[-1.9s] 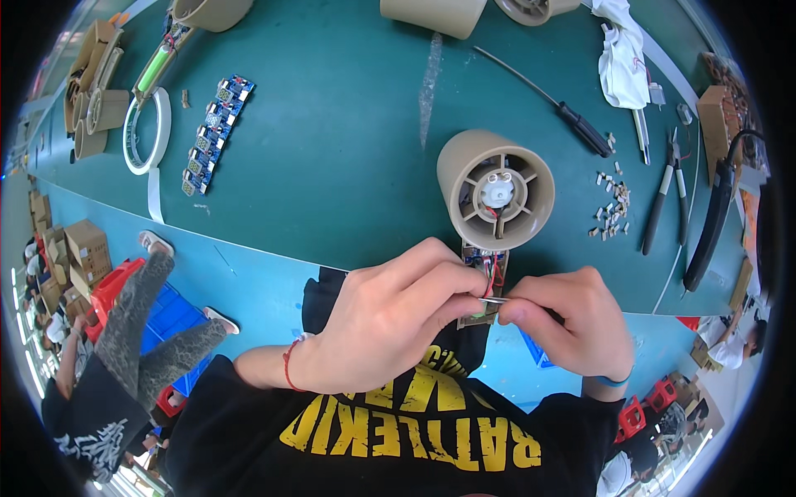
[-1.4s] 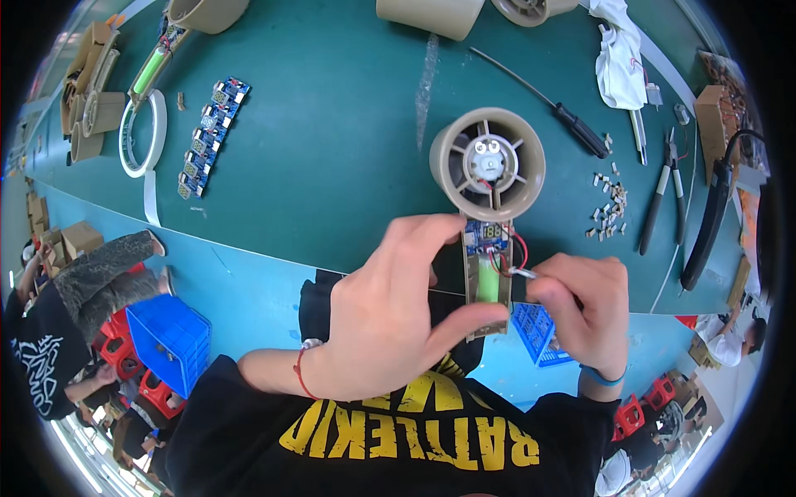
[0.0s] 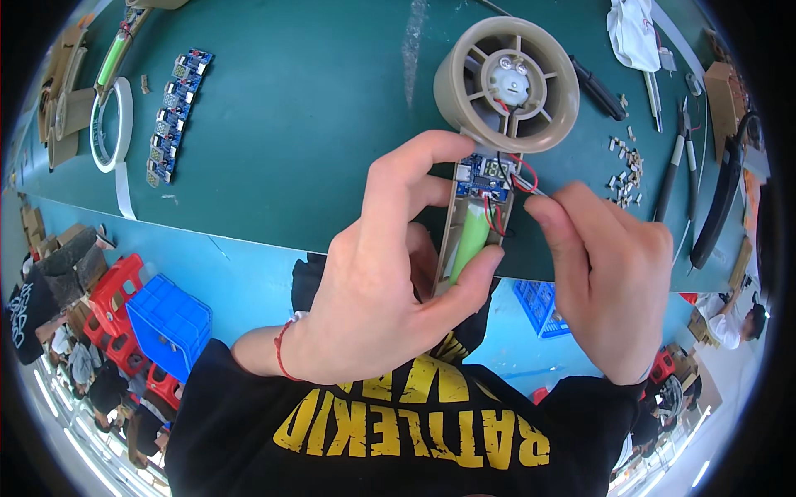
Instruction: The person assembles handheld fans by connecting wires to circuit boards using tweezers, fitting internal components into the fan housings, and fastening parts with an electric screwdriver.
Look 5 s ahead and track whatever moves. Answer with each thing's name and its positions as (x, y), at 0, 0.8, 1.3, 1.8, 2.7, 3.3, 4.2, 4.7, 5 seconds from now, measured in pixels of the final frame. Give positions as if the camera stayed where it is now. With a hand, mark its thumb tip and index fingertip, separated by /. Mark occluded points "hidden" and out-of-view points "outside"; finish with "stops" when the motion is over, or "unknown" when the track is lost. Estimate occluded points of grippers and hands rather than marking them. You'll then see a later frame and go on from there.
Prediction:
silver tweezers: (535, 191) (544, 180) (540, 191) (542, 182) (542, 177) (542, 188) (533, 179) stops
left hand: (467, 265)/(441, 144) (469, 267)/(443, 145) (473, 267)/(442, 146) (467, 268)/(440, 146) (467, 265)/(438, 136) (475, 263)/(434, 131) (469, 263)/(412, 125) (468, 261)/(396, 126) (464, 257)/(414, 120)
right hand: (546, 207)/(560, 223) (553, 195)/(562, 212) (551, 205)/(560, 215) (547, 197)/(558, 208) (552, 192)/(579, 198) (548, 200)/(574, 210) (536, 200)/(560, 206) (542, 203)/(554, 198) (538, 203)/(562, 205)

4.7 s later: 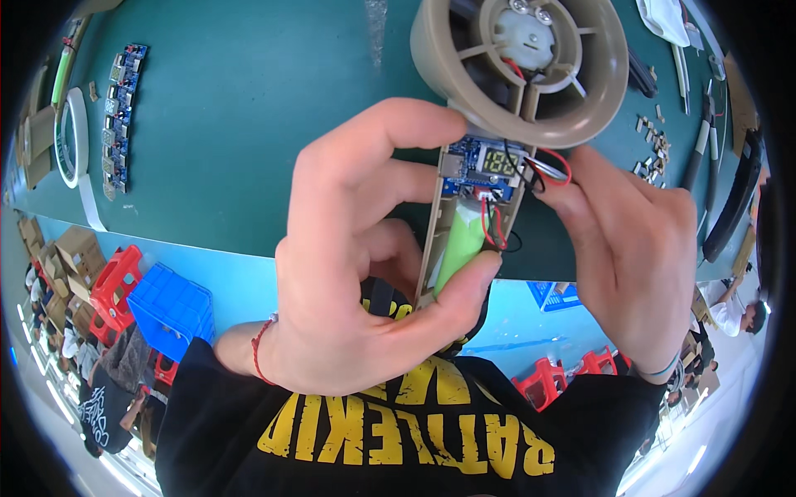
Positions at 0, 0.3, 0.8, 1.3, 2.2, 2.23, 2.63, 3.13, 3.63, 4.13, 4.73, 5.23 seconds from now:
tan handheld fan with motor and open handle: (500, 127) (496, 117) (489, 82) (477, 63) (659, 169) (665, 172) (742, 282) hidden (421, 165) (423, 152) (416, 166) (415, 192)
silver tweezers: (552, 171) (546, 161) (600, 125) (571, 79) stops
left hand: (461, 264)/(362, 97) (457, 258)/(384, 88) (475, 178)/(381, 48) (449, 141)/(394, 121) (516, 295)/(544, 140) (505, 274)/(533, 130) (435, 133)/(462, 72) (463, 176)/(482, 92) (425, 211)/(471, 179) (415, 200)/(495, 153) (416, 191)/(472, 149) (404, 177)/(460, 118)
right hand: (554, 189)/(568, 182) (549, 188)/(578, 192) (586, 155)/(613, 73) (517, 188)/(521, 122) (610, 224)/(612, 141) (629, 221)/(610, 144) (694, 395)/(686, 423) (670, 409)/(680, 388) (462, 221)/(439, 178) (457, 208)/(465, 183) (445, 209)/(440, 181) (439, 184)/(471, 168)

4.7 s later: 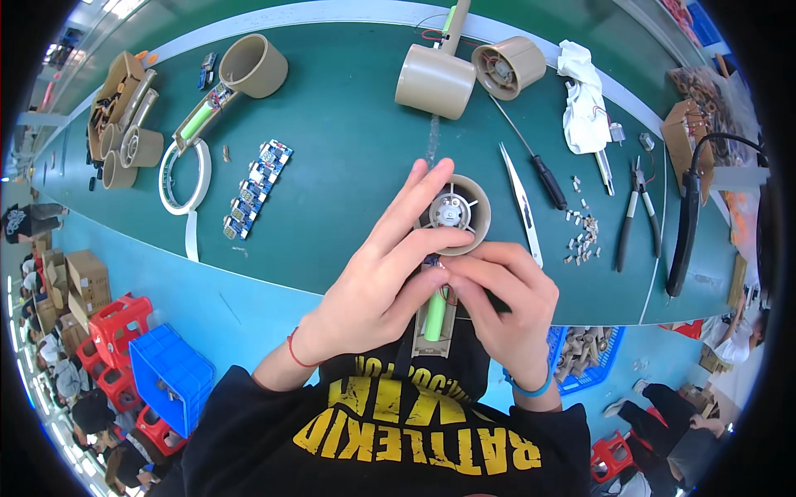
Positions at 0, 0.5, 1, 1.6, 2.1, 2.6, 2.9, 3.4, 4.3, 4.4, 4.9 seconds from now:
tan handheld fan with motor and open handle: (445, 246) (446, 251) (447, 247) (455, 250) (689, 320) (707, 252) (708, 249) stops
tan handheld fan with motor and open handle: (439, 68) (439, 68) (439, 68) (439, 68) (439, 68) (426, 82) (414, 135) (403, 144) (370, 109) stops
round tan motor insert with wires: (509, 67) (509, 67) (509, 67) (509, 67) (509, 67) (509, 67) (509, 67) (550, 101) (489, 274) stops
left hand: (441, 264)/(467, 241) (436, 257)/(462, 227) (431, 255)/(437, 190) (456, 264)/(451, 189) (603, 332)/(643, 284) (427, 131)/(414, 60) (387, 222)/(420, 158) (415, 196)/(369, 128) (464, 298)/(477, 242) (466, 298)/(473, 242) (431, 265)/(440, 258)
right hand: (455, 277)/(453, 258) (452, 261)/(468, 254) (455, 252)/(464, 248) (485, 264)/(445, 242) (686, 329)/(682, 301) (708, 262)/(698, 245) (711, 263)/(704, 257) (576, 134)/(599, 76) (467, 301)/(485, 231) (461, 304)/(484, 229) (458, 306)/(475, 226)

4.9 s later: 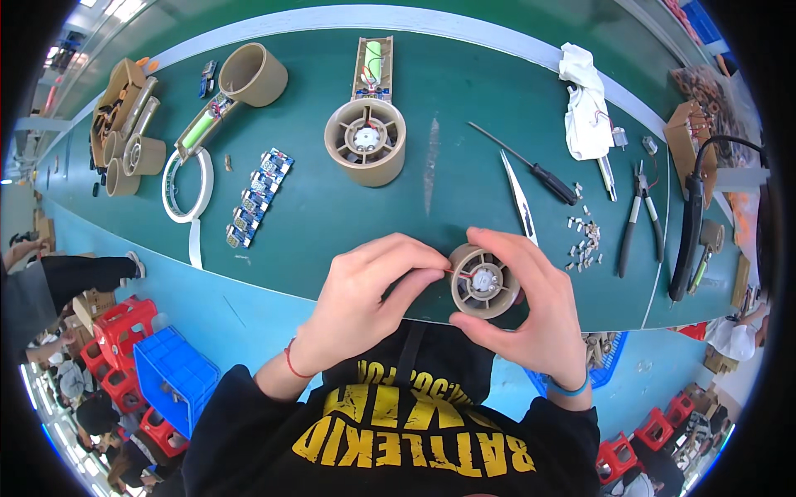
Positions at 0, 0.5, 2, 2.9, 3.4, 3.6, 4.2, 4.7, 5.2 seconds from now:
round tan motor insert with wires: (484, 281) (494, 270) (529, 296) (528, 303) (530, 288) (532, 286) hidden hidden hidden
empty tan fan housing with green battery: (235, 94) (235, 94) (460, 248) (473, 263) (475, 261) (472, 263) (493, 306) (509, 342) (506, 327)
left hand: (431, 274)/(440, 268) (237, 133)/(214, 92) (451, 298)/(441, 248) (461, 316)/(452, 259) (463, 321)/(452, 263) (463, 323)/(448, 266) (463, 333)/(473, 300) (465, 344)/(474, 319) (460, 347)/(476, 313)
right hand: (459, 316)/(475, 237) (479, 300)/(500, 222) (485, 320)/(489, 300) (488, 305)/(493, 294) (488, 307)/(493, 294) (485, 310)/(492, 298) (496, 324)/(513, 308) (503, 340)/(517, 324) (503, 335)/(521, 322)

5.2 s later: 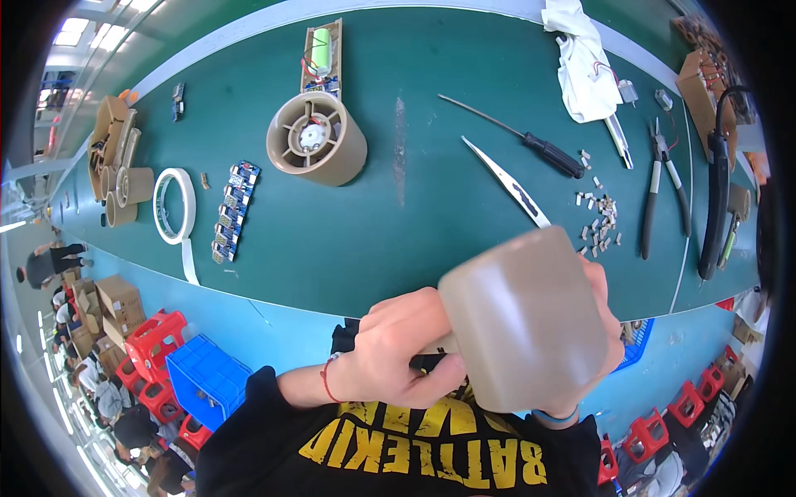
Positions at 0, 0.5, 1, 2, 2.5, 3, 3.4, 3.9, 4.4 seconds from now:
round tan motor insert with wires: hidden hidden hidden hidden hidden hidden (530, 336) (513, 314) hidden
empty tan fan housing with green battery: (507, 326) (514, 345) (519, 332) (502, 346) (494, 332) (495, 311) (495, 266) (490, 247) (515, 284)
left hand: (455, 349)/(470, 312) (456, 364)/(467, 325) (448, 354)/(460, 319) (472, 377)/(465, 307) (459, 364)/(456, 293) (466, 354)/(456, 286) (457, 321)/(454, 259) (446, 306)/(450, 249) (451, 328)/(466, 263)
right hand: (498, 338)/(517, 325) (500, 342)/(520, 329) (506, 322)/(521, 308) (492, 354)/(508, 321) (484, 333)/(498, 320) (474, 333)/(498, 314) (474, 314)/(500, 294) (476, 305)/(497, 280) (480, 321)/(505, 289)

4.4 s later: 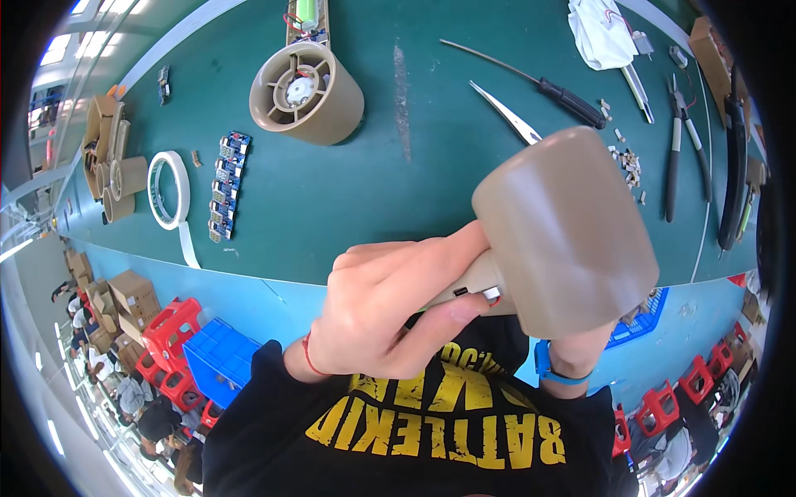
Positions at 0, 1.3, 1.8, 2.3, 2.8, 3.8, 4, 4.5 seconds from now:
round tan motor insert with wires: hidden (526, 283) (534, 253) (535, 253) (538, 254) hidden hidden hidden
empty tan fan housing with green battery: (545, 246) (422, 184) (442, 180) (439, 186) (443, 191) (695, 293) (721, 303) (723, 288)
left hand: (473, 298)/(488, 222) (384, 255)/(421, 212) (462, 244)/(445, 199) (460, 246)/(441, 211) (451, 258)/(441, 217) (591, 371)/(607, 266) (630, 445)/(660, 338) (629, 415)/(653, 330)
right hand: (504, 290)/(531, 252) (489, 303)/(516, 238) (501, 267)/(525, 211) (492, 261)/(530, 196) (475, 269)/(549, 189) (432, 380)/(571, 233) (527, 494)/(612, 383) (621, 420)/(648, 351)

